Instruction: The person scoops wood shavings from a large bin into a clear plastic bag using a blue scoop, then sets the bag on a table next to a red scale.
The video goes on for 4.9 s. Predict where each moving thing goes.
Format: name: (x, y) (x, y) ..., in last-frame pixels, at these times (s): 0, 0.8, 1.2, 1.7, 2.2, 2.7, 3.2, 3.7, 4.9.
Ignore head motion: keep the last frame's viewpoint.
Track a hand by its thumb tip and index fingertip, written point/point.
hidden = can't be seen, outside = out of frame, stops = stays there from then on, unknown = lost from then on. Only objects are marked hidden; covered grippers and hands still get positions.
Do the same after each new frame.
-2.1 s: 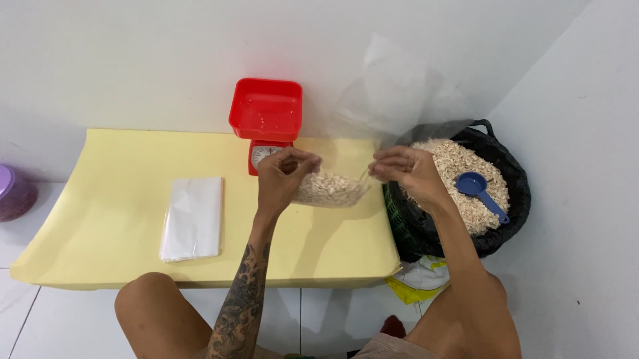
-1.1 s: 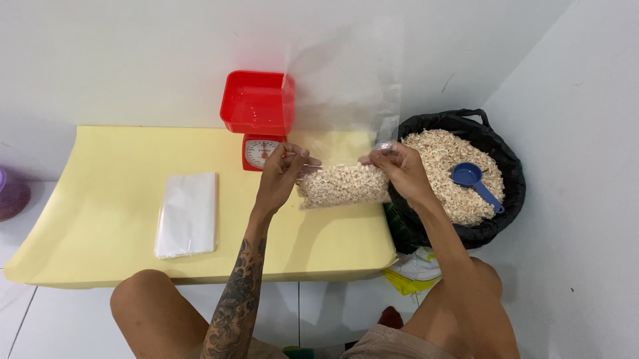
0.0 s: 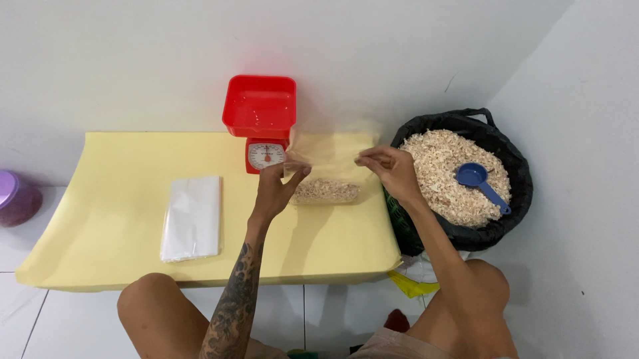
clear plastic bag of wood shavings: (329, 175) (330, 189) (272, 180) (279, 203) (298, 210) (295, 211) (299, 212) (299, 209) (299, 205)
blue plastic scoop: (477, 181) (477, 181) (477, 181) (477, 181) (477, 181) (477, 181) (477, 181) (470, 173) (454, 159)
left hand: (308, 174)/(309, 169) (303, 165)/(303, 154) (230, 164)/(229, 158) (298, 223)/(298, 222) (366, 226)/(348, 194) (379, 196)/(357, 189) (355, 187)/(355, 188) (353, 191)/(354, 190) (351, 184)/(352, 177)
right hand: (363, 158)/(359, 154) (362, 148)/(362, 140) (315, 143)/(313, 135) (343, 131)/(324, 141) (371, 167)/(365, 159) (394, 160)/(391, 151) (443, 172)/(443, 166) (479, 173)/(478, 171) (454, 170)/(457, 170)

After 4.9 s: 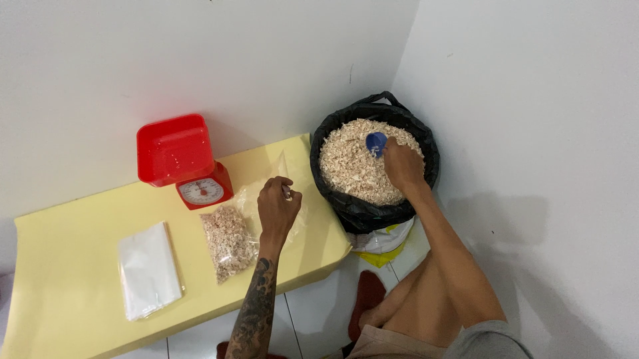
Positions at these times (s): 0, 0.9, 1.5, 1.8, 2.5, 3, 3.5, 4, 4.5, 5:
clear plastic bag of wood shavings: (245, 231) (245, 231) (242, 232) (241, 231) (243, 232) (238, 234) (236, 235) (230, 237) (253, 232) (264, 224)
blue plastic scoop: (377, 145) (378, 145) (384, 149) (377, 156) (370, 150) (290, 176) (290, 178) (282, 183) (261, 181) (282, 155)
left hand: (291, 194)/(290, 187) (290, 197)/(289, 192) (286, 194)/(288, 187) (283, 193)/(290, 194) (310, 195)/(289, 191) (305, 190)/(282, 191) (297, 191)/(279, 194) (274, 193)/(273, 191) (251, 197)/(251, 194) (260, 194)/(260, 189)
right hand: (387, 150)/(391, 149) (392, 152)/(390, 151) (396, 158)/(396, 150) (384, 164)/(380, 164) (385, 152)/(379, 154) (310, 177)/(305, 181) (311, 181)/(308, 183) (301, 188)/(302, 186) (283, 185)/(283, 184) (303, 167)/(303, 163)

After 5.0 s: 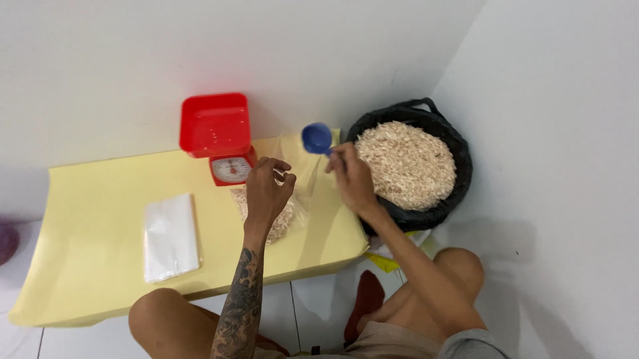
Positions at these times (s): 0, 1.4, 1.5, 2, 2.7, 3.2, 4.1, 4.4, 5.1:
clear plastic bag of wood shavings: (288, 207) (260, 204) stops
blue plastic scoop: (318, 141) (398, 156) (420, 146) (403, 154) (419, 148) (332, 155) (403, 154) (402, 152) (412, 156)
left hand: (287, 178)/(288, 173) (308, 181)/(311, 176) (308, 181)/(311, 176) (309, 181)/(311, 175) (306, 181)/(309, 166) (302, 179)/(302, 160) stops
right hand: (333, 157)/(332, 153) (409, 161)/(410, 160) (426, 156)/(428, 153) (412, 157)/(409, 160) (432, 154)/(426, 154) (347, 163)/(344, 165) (416, 162)/(415, 161) (409, 162)/(411, 158) (418, 157)/(413, 161)

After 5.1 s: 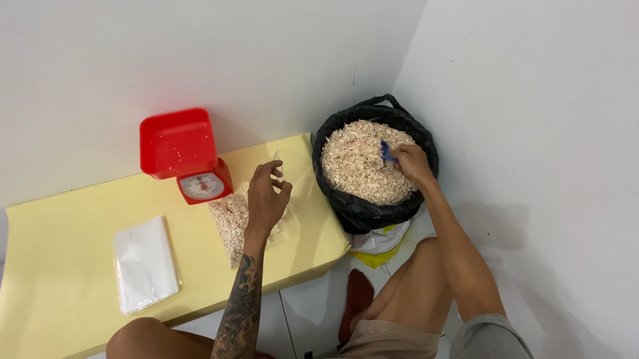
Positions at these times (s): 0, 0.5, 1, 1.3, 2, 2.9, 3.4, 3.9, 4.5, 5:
clear plastic bag of wood shavings: (238, 219) (237, 218) (237, 221) (267, 219) (269, 216) (258, 201) (261, 191) (268, 194) (270, 196) (273, 205)
blue plastic scoop: (386, 153) (389, 146) (331, 151) (281, 174) (389, 155) (383, 165) stops
left hand: (284, 186)/(281, 163) (283, 186)/(281, 164) (283, 185)/(280, 163) (272, 183)/(266, 158) (274, 185)/(269, 159) (289, 202)/(286, 201) (215, 183)/(212, 181) (247, 203)/(246, 199) (246, 205)/(241, 195) (252, 216)/(246, 208)
right hand: (393, 153)/(390, 157) (406, 151)/(400, 155) (351, 153)/(347, 153) (304, 181)/(305, 179) (396, 150)/(400, 140) (277, 134)/(275, 135) (304, 129)/(291, 135) (301, 181)/(300, 175) (298, 179)/(299, 174) (302, 196)/(299, 193)

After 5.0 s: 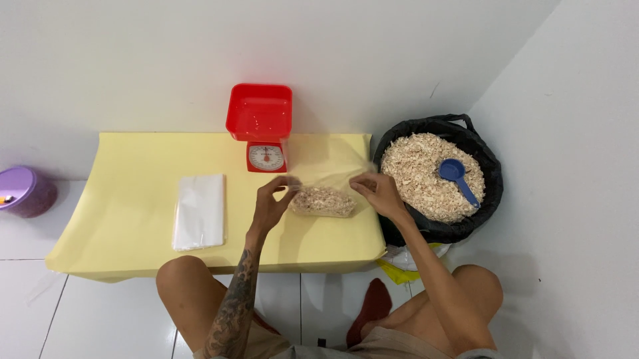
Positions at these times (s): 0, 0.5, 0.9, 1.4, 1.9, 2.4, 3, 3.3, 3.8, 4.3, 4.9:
clear plastic bag of wood shavings: (323, 186) (324, 181) (331, 154) (332, 152) (323, 144) (344, 150) (344, 147) (328, 183) (327, 185) (317, 182) (241, 174)
left hand: (301, 191)/(298, 182) (302, 179)/(307, 178) (308, 124)/(311, 137) (300, 120)/(305, 131) (278, 128)/(287, 137) (314, 157)/(324, 143) (306, 150)/(321, 148) (310, 177)/(309, 167) (300, 178)/(303, 174) (290, 166)/(293, 164) (222, 168)/(219, 169)
right hand: (352, 185)/(350, 181) (349, 186)/(350, 178) (350, 167)/(342, 145) (354, 164)/(338, 160) (344, 157)/(337, 136) (375, 125)/(364, 125) (377, 137)/(367, 132) (356, 174)/(354, 165) (355, 175)/(357, 162) (375, 167)/(366, 166) (263, 148)/(262, 148)

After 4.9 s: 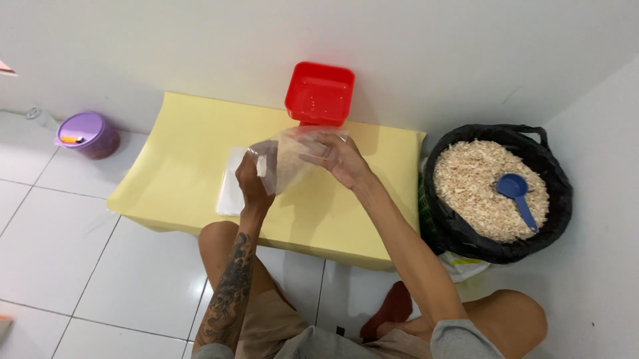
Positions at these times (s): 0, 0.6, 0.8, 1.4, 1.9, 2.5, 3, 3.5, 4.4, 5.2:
clear plastic bag of wood shavings: (295, 158) (321, 182) (325, 189) (327, 188) (328, 187) stops
blue plastic scoop: (515, 192) (515, 192) (515, 192) (515, 192) (515, 192) (515, 192) (513, 188) (473, 172) (499, 177) (490, 186)
left hand: (279, 148)/(276, 148) (377, 210)/(363, 186) (409, 209)/(384, 184) (378, 179)/(378, 180) (381, 174)/(382, 175) (382, 169)/(383, 169) (388, 170)/(389, 172) stops
right hand: (320, 136)/(319, 135) (384, 163)/(384, 158) (389, 164)/(386, 160) (422, 182)/(424, 177) (428, 165)/(419, 168) (427, 167)/(431, 170) (516, 201)/(525, 209) (479, 186)/(480, 183) (506, 194)/(504, 187) (498, 194)/(490, 194)

